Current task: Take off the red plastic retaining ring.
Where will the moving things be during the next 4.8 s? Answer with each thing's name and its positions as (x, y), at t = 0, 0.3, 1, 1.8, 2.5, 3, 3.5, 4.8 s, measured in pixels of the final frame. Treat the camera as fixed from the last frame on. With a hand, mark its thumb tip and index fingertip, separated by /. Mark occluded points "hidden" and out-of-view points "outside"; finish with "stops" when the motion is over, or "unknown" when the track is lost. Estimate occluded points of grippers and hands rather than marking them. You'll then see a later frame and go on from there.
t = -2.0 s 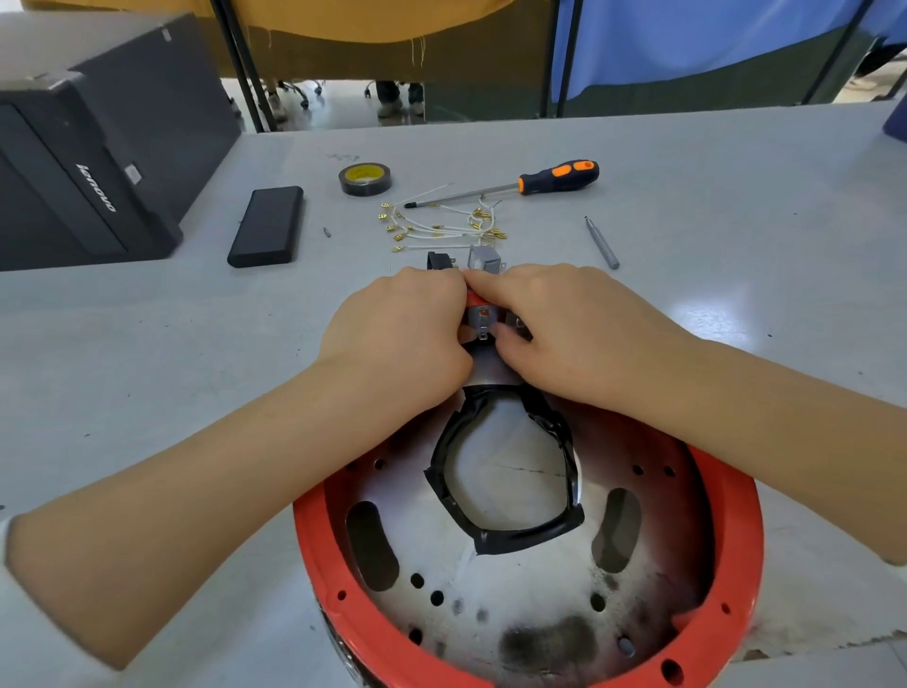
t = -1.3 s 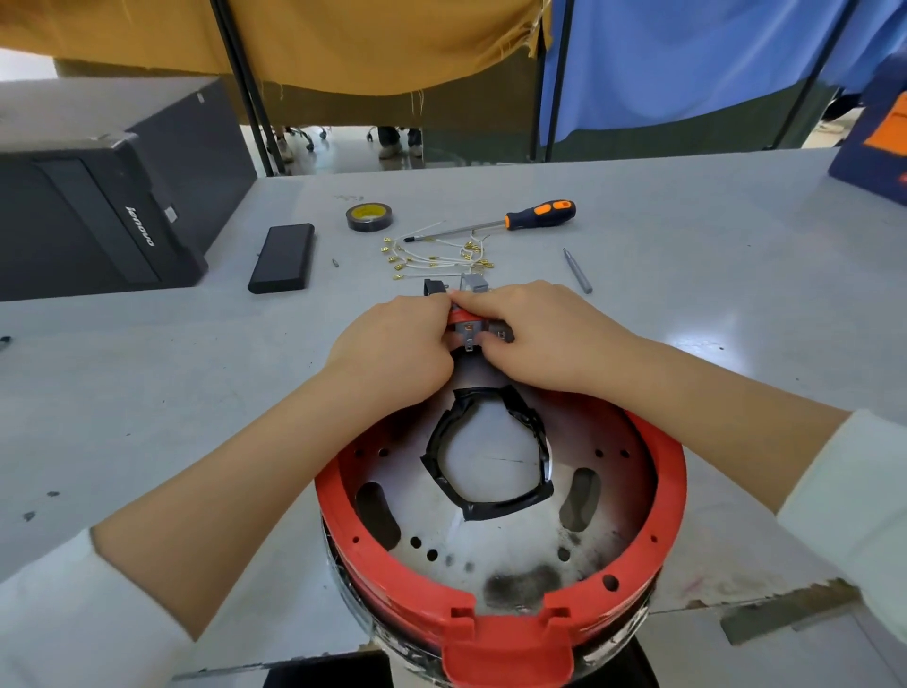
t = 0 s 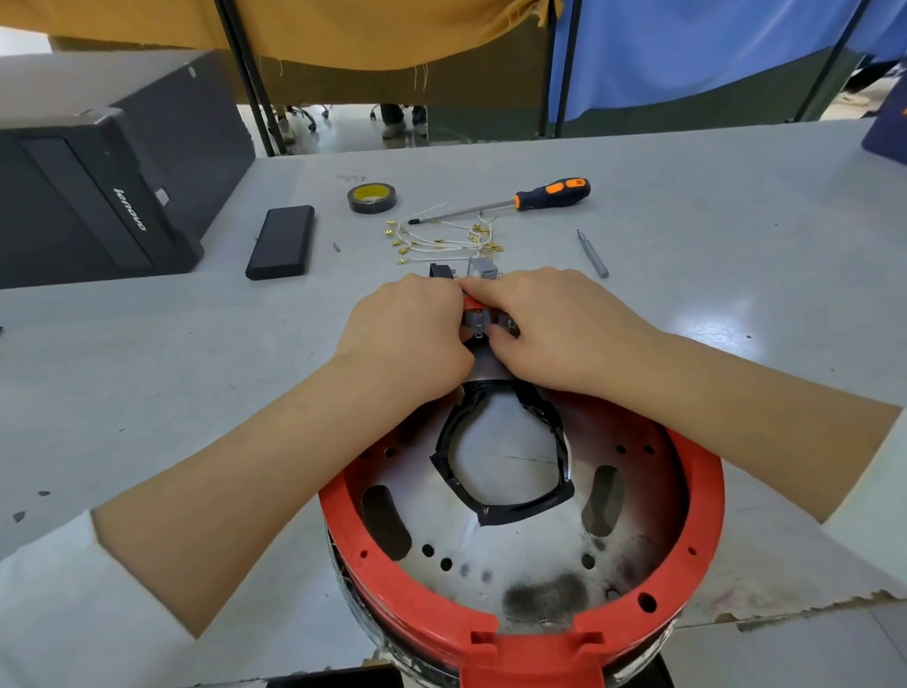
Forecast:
round metal housing with red ring: (519, 494) (522, 496) (529, 494) (535, 487) (538, 488) (537, 488) (532, 493) (506, 492)
gray cube switch: (482, 268) (482, 268) (482, 268) (482, 268) (457, 267) (447, 268) stops
gray cube switch: (476, 321) (476, 321) (466, 288) (504, 259) (480, 279) (488, 260) (483, 270) (485, 268)
gray cube switch: (507, 323) (507, 323) (514, 331) (510, 334) (510, 334) (510, 334) (510, 334) (468, 326)
gray cube switch: hidden hidden (549, 338) (546, 341) (546, 341) (546, 341) (546, 341) (498, 328)
left hand: (446, 331)/(445, 320) (446, 332)/(445, 320) (448, 320)/(448, 313) (464, 310)/(445, 317) (468, 312)/(442, 320) (469, 313)/(444, 320) (447, 315)/(439, 325) (444, 314)/(448, 299)
right hand: (490, 313)/(444, 274) (487, 313)/(442, 274) (475, 287)/(479, 309) (508, 287)/(488, 247) (458, 287)/(452, 253) (476, 292)/(474, 263) (471, 269)/(466, 247) (471, 318)/(474, 301)

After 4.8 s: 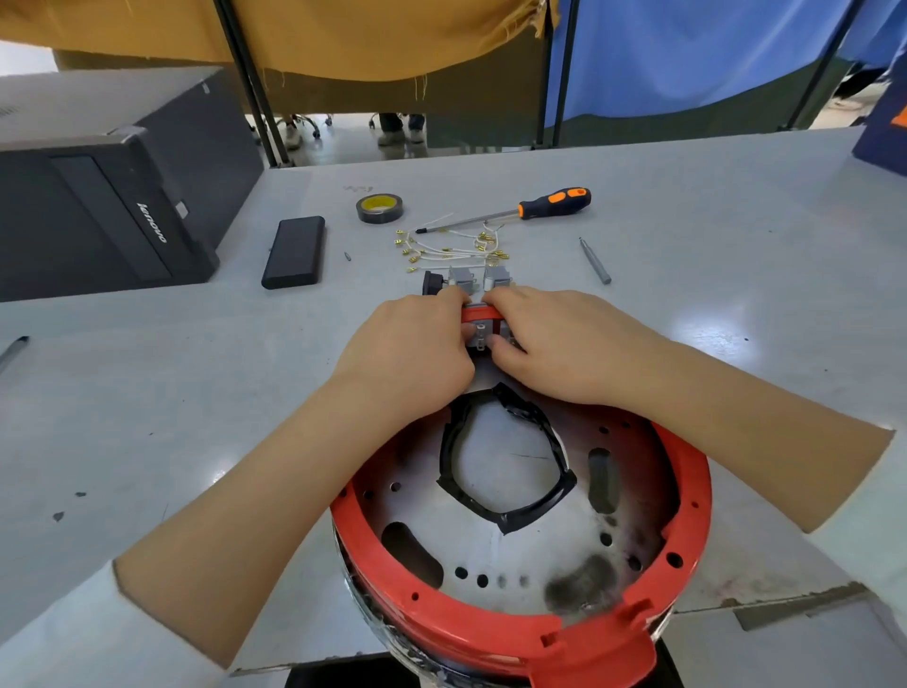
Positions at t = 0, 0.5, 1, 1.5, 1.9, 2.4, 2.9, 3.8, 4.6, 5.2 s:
round metal housing with red ring: (519, 489) (526, 488) (526, 490) (522, 486) (522, 490) (522, 491) (523, 490) (534, 481) (536, 481) (529, 482)
black rocker switch: (432, 284) (432, 284) (432, 284) (432, 284) (432, 284) (432, 284) (432, 284) (432, 284) (414, 281) (414, 282)
gray cube switch: (496, 277) (496, 277) (496, 277) (496, 277) (496, 277) (496, 277) (496, 277) (496, 277) (481, 278) (475, 278)
gray cube switch: (480, 332) (478, 332) (479, 330) (480, 331) (478, 331) (481, 305) (473, 304) (521, 271) (501, 263) (508, 277)
left hand: (458, 321)/(460, 307) (466, 332)/(464, 302) (452, 337)/(448, 315) (460, 336)/(456, 313) (450, 337)/(448, 315) (441, 333)/(453, 301) (451, 321)/(457, 297) (473, 316)/(469, 265) (477, 317)/(473, 269) (456, 320)/(469, 309)
right hand: (483, 324)/(485, 308) (484, 329)/(503, 320) (479, 331)/(504, 316) (483, 330)/(503, 318) (482, 328)/(498, 312) (480, 318)/(497, 309) (469, 292)/(474, 309) (507, 301)/(500, 258) (482, 293)/(473, 262) (492, 270)/(483, 246)

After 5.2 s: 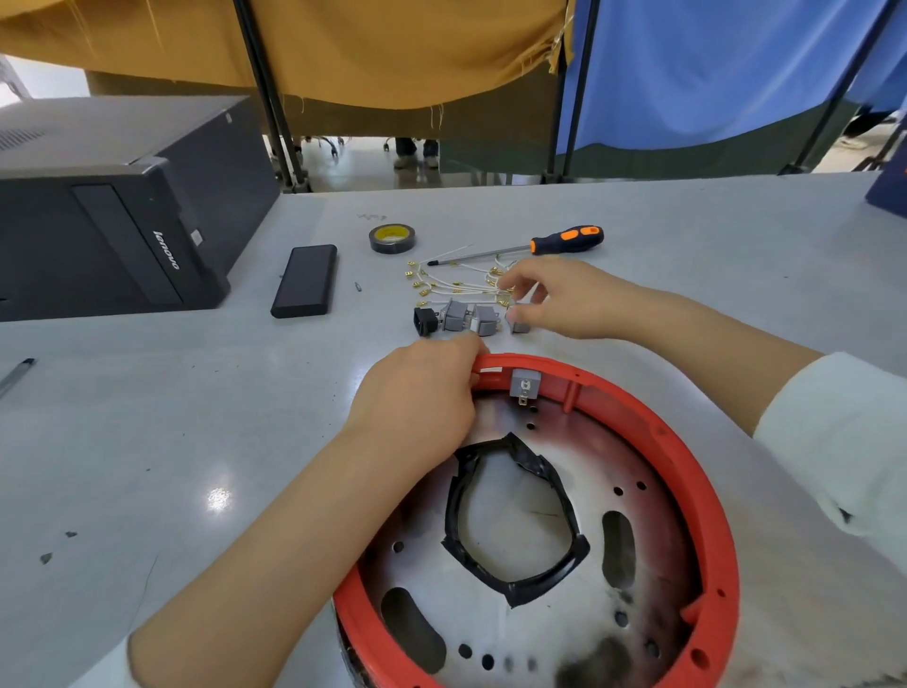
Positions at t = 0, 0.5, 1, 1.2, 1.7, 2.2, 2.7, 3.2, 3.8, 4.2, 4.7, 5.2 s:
round metal housing with red ring: (536, 539) (514, 534) (512, 535) (518, 537) (519, 537) (523, 537) (520, 537) (520, 540) (514, 535) (516, 533) (515, 539) (516, 527)
gray cube switch: (524, 383) (497, 376) (497, 374) (496, 374) stops
left hand: (465, 363)/(479, 352) (452, 373)/(447, 358) (487, 367)/(488, 347) (480, 359)/(476, 356) (484, 370)/(475, 351) (470, 376)/(464, 355) (468, 378)/(465, 358) (474, 373)/(466, 359) (467, 371)/(464, 354) (476, 366)/(465, 347) (462, 374)/(462, 354) (489, 375)/(474, 360)
right hand: (503, 310)/(494, 285) (513, 368)/(494, 354) (507, 365)/(485, 337) (504, 357)/(484, 333) (504, 376)/(498, 347) (505, 374)/(505, 348) (509, 377)/(501, 336) (510, 372)/(503, 341) (515, 368)/(506, 333) (510, 372)/(503, 339) (513, 373)/(507, 339) (504, 370)/(508, 341)

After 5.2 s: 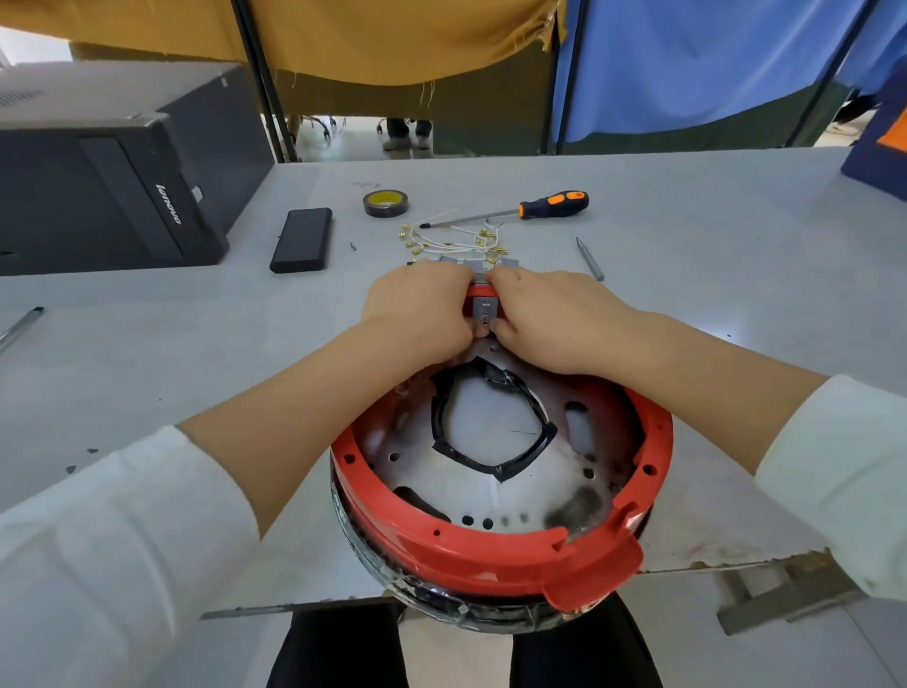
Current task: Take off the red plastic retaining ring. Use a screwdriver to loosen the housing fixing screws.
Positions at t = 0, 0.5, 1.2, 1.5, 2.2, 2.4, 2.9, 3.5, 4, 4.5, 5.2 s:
round metal housing with red ring: (500, 451) (498, 450) (499, 452) (501, 453) (507, 441) (508, 442) (511, 438) (494, 451) (529, 372) (547, 240) (506, 373)
gray cube switch: (509, 264) (509, 264) (509, 264) (509, 264) (509, 264) (509, 264) (489, 271) (495, 268) (495, 268) (495, 268) hidden
gray cube switch: (485, 308) (484, 308) (483, 305) (481, 281) (499, 257) (552, 266) (513, 269) (523, 271) (523, 271) (523, 271) hidden
left hand: (476, 315)/(463, 300) (474, 318)/(475, 299) (451, 304)/(469, 290) (456, 308)/(470, 287) (473, 301)/(456, 302) (475, 300)/(459, 305) (467, 300)/(462, 302) (448, 321)/(444, 307) (400, 301)/(423, 275) (397, 250)/(393, 150) (356, 349)/(383, 285)
right hand: (490, 309)/(494, 285) (500, 306)/(494, 286) (501, 312)/(497, 274) (496, 305)/(492, 279) (488, 256)/(495, 240) (550, 275)/(537, 244) (492, 286)/(486, 260) (547, 333)/(549, 330) (568, 220)/(565, 222) (622, 73)/(581, 122) (546, 505)/(556, 457)

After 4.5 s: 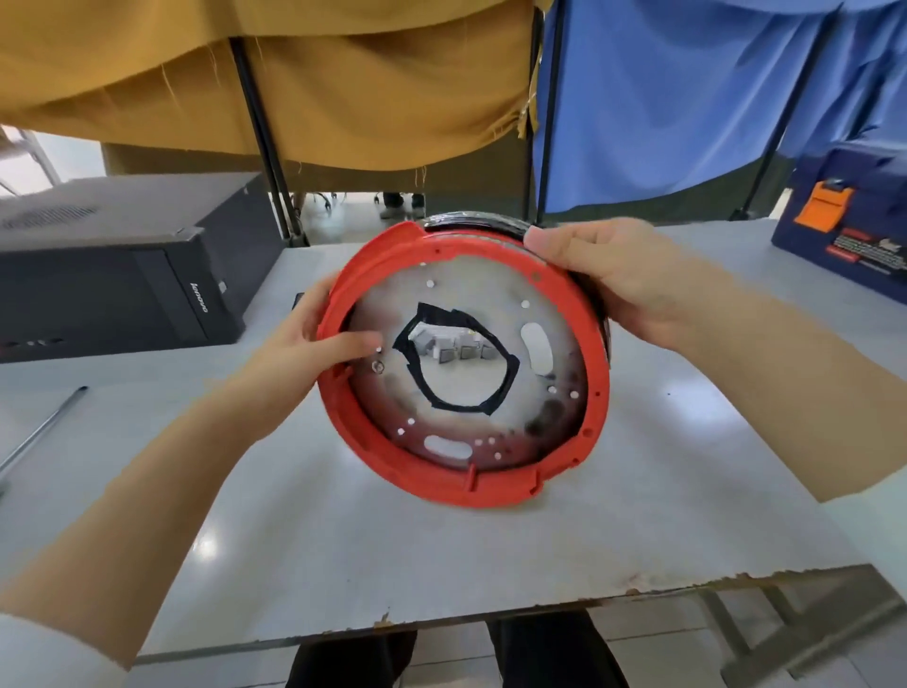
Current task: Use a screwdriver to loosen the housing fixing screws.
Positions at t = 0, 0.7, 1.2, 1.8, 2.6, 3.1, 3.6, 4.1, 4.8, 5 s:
round metal housing with red ring: (465, 363) (466, 436) (463, 439) (465, 435) (473, 423) (476, 444) (476, 444) (476, 444) (482, 452) (482, 451)
navy and orange screwdriver: (493, 288) (493, 288) (493, 288) (493, 288) (507, 298) (530, 278) (490, 280) (462, 250) (508, 231) (504, 225)
left hand: (383, 347)/(381, 274) (353, 418)/(375, 364) (349, 405)/(358, 345) (418, 345)/(440, 322) (400, 350)/(440, 312) (404, 308)/(375, 259) (396, 334)/(403, 353) (416, 333)/(418, 350) (448, 346)/(468, 324) (434, 339)/(468, 330)
right hand: (520, 246)/(507, 262) (500, 541)/(507, 502) (531, 365)/(516, 331) (514, 297)/(504, 289) (523, 296)/(519, 286) (540, 284)/(536, 271) (511, 275)/(545, 198) (490, 189)/(506, 170) (509, 163)/(521, 131) (501, 156)/(513, 123)

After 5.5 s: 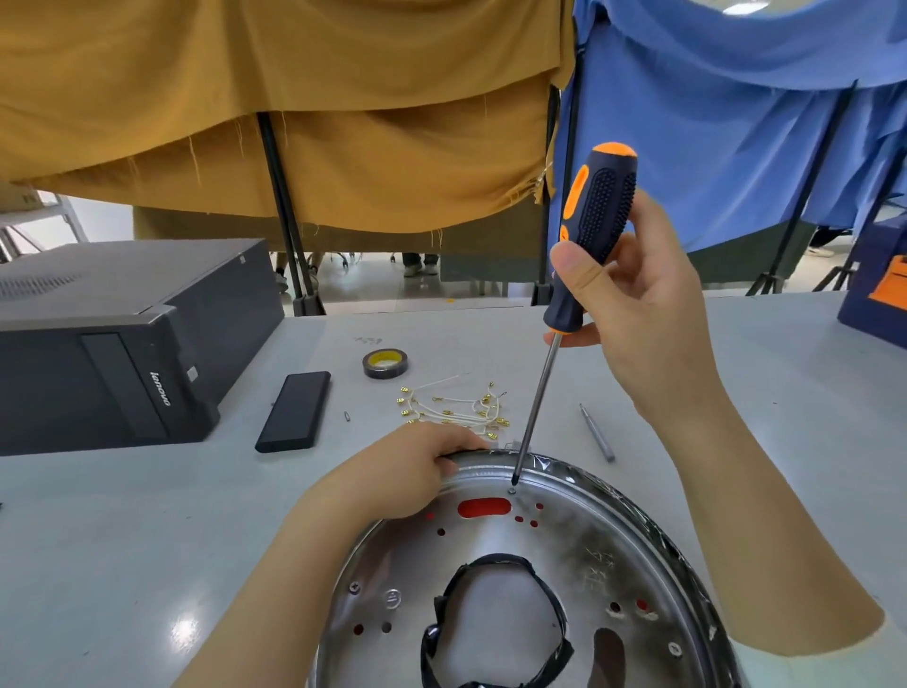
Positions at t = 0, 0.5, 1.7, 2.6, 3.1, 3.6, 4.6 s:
navy and orange screwdriver: (560, 328) (557, 333) (549, 338) (551, 337) (551, 337) (547, 337) (532, 340)
left hand: (446, 457)/(493, 446) (446, 456)/(493, 445) (456, 456)/(499, 429) (531, 454)/(539, 450) (531, 454)/(538, 450) (530, 456)/(537, 450) (524, 457)/(532, 455)
right hand: (554, 243)/(576, 189) (550, 252)/(572, 199) (535, 253)/(579, 192) (540, 257)/(580, 197) (539, 254)/(583, 197) (536, 258)/(578, 197) (505, 268)/(542, 196)

